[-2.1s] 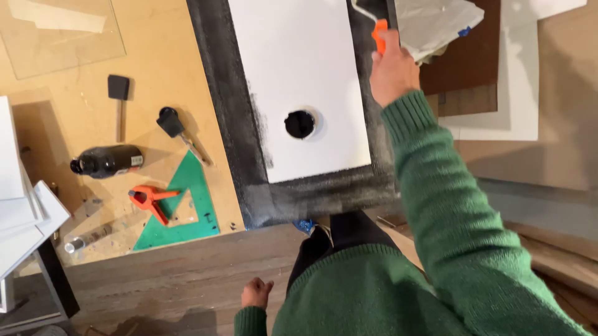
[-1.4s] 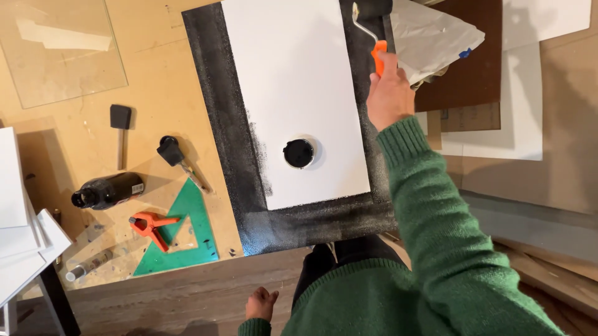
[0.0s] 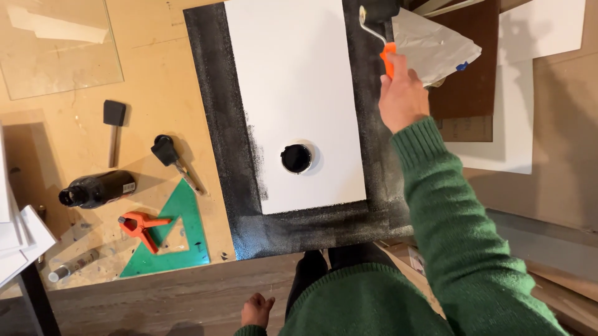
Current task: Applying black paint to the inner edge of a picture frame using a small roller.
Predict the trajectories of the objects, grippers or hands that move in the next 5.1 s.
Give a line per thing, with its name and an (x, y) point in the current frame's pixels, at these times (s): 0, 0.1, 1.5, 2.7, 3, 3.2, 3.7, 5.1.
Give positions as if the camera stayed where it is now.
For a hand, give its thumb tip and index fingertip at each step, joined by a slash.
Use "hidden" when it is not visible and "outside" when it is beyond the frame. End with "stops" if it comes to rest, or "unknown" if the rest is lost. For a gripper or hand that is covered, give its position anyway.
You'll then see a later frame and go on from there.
small paint roller with orange handle: (385, 41) (382, 26) (424, 302) (409, 284) (404, 238) (403, 209) (395, 119) (389, 120)
left hand: (273, 298)/(263, 306) (273, 299)/(262, 309) (260, 328)/(249, 332) (261, 330)/(250, 335) (263, 324)/(253, 331) (265, 322)/(255, 329) (269, 318)/(258, 326) (270, 321)/(260, 329)
right hand: (383, 76)/(393, 54) (383, 63)/(392, 42) outside/(439, 324) (420, 316)/(410, 312) (414, 266)/(408, 268) (413, 234)/(405, 237) (405, 141)/(399, 152) (399, 140)/(392, 151)

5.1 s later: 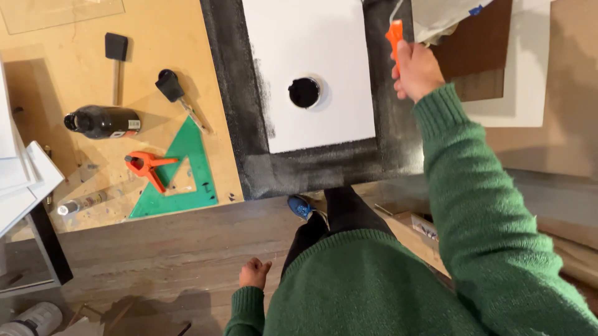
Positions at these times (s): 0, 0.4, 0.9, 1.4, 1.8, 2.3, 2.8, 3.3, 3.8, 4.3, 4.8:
small paint roller with orange handle: (392, 21) (400, 122) (393, 212) (425, 259) (436, 229) (405, 209) (276, 235) (301, 229) (396, 215) (412, 215) (343, 222)
left hand: (270, 263)/(260, 270) (262, 279)/(252, 286) (254, 294)/(244, 300) (258, 298)/(248, 304) (286, 295)/(277, 302) (298, 297)/(291, 304) (260, 301)/(254, 310) (264, 299)/(256, 308) (295, 292)/(289, 301) (302, 294)/(296, 303) (284, 302)/(278, 311)
right hand: (402, 42)/(395, 60) (409, 146)/(402, 154) (401, 238)/(394, 241) (441, 297)/(457, 283) (474, 246)/(472, 230) (434, 221)/(428, 207) (299, 241)/(296, 228) (324, 239)/(321, 225) (427, 229)/(423, 214) (443, 229)/(439, 213) (369, 231)/(367, 217)

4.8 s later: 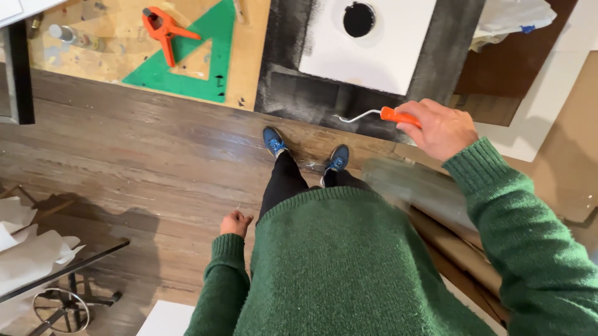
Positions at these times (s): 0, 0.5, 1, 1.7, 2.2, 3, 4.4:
small paint roller with orange handle: (374, 112) (292, 100) (316, 108) (462, 158) (451, 145) (351, 109) (337, 117)
left hand: (251, 216)/(242, 223) (232, 216)/(222, 223) (234, 214)/(225, 221) (266, 217)/(256, 222) (271, 225)/(262, 231) (265, 228)/(256, 236) (260, 228)/(251, 236)
right hand: (399, 127)/(402, 112) (312, 114)/(316, 103) (338, 124)/(342, 112) (491, 179)/(491, 161) (481, 163)/(477, 163) (371, 121)/(377, 116) (358, 128)/(366, 124)

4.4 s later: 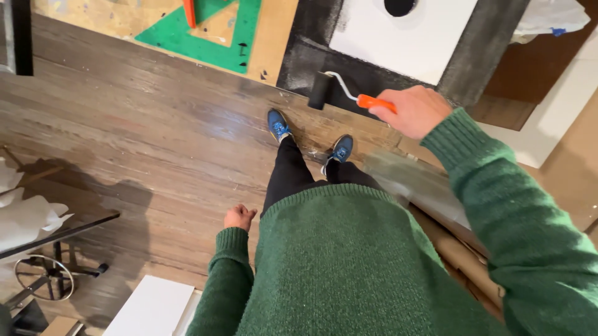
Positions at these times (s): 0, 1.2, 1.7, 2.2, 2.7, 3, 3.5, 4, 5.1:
small paint roller with orange handle: (351, 97) (346, 100) (291, 105) (251, 100) (243, 34) outside (218, 66) outside outside
left hand: (256, 210)/(246, 218) (245, 195)/(238, 200) (187, 161)/(182, 159) (179, 140)/(173, 139) (162, 136)/(157, 134) (124, 121)/(119, 118) (115, 95)/(110, 91) (116, 91)/(111, 88) (124, 113)/(116, 114)
right hand: (373, 110)/(381, 107) (365, 115)/(371, 115) (299, 133)/(309, 135) (242, 122)/(247, 139) (225, 52)/(231, 74) outside/(235, 10) (202, 83)/(206, 108) (214, 5)/(219, 35) outside

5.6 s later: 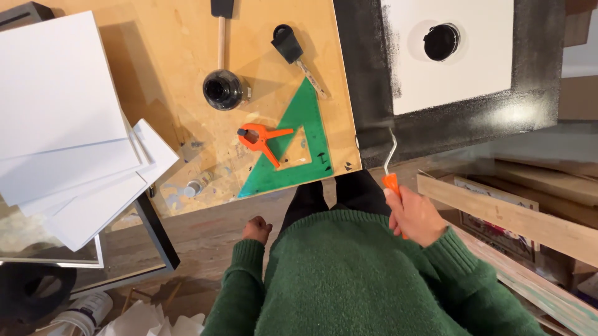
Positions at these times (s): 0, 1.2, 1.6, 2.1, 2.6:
small paint roller with orange handle: (387, 168) outside (368, 131) (427, 206) (418, 168)
left hand: (271, 225)/(264, 228) (269, 227)/(262, 231) (263, 227)/(255, 228) (261, 227)/(253, 228) (280, 238)/(272, 241)
right hand: (387, 191)/(392, 206) outside (369, 154)/(375, 173) (444, 243)/(442, 244) (441, 172)/(453, 170)

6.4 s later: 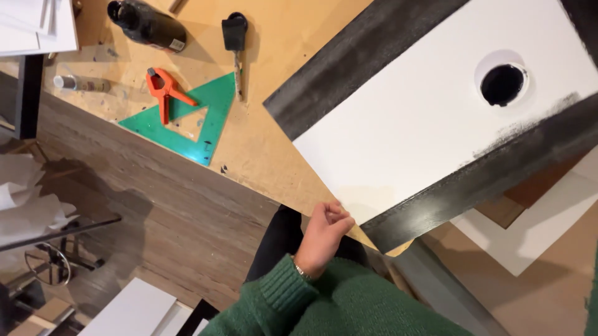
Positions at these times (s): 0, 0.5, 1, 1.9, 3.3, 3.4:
small paint roller with orange handle: hidden hidden hidden (390, 67) (386, 89) (394, 91)
white frame board with black painted border: (439, 107) hidden hidden (297, 80) stops
small cup of black paint: (502, 84) hidden hidden (336, 35) stops
left hand: (351, 222)/(339, 211) (358, 246)/(351, 240) (341, 242)/(338, 237) (200, 221)/(197, 222) (191, 188)/(189, 187) (191, 187)/(189, 187)

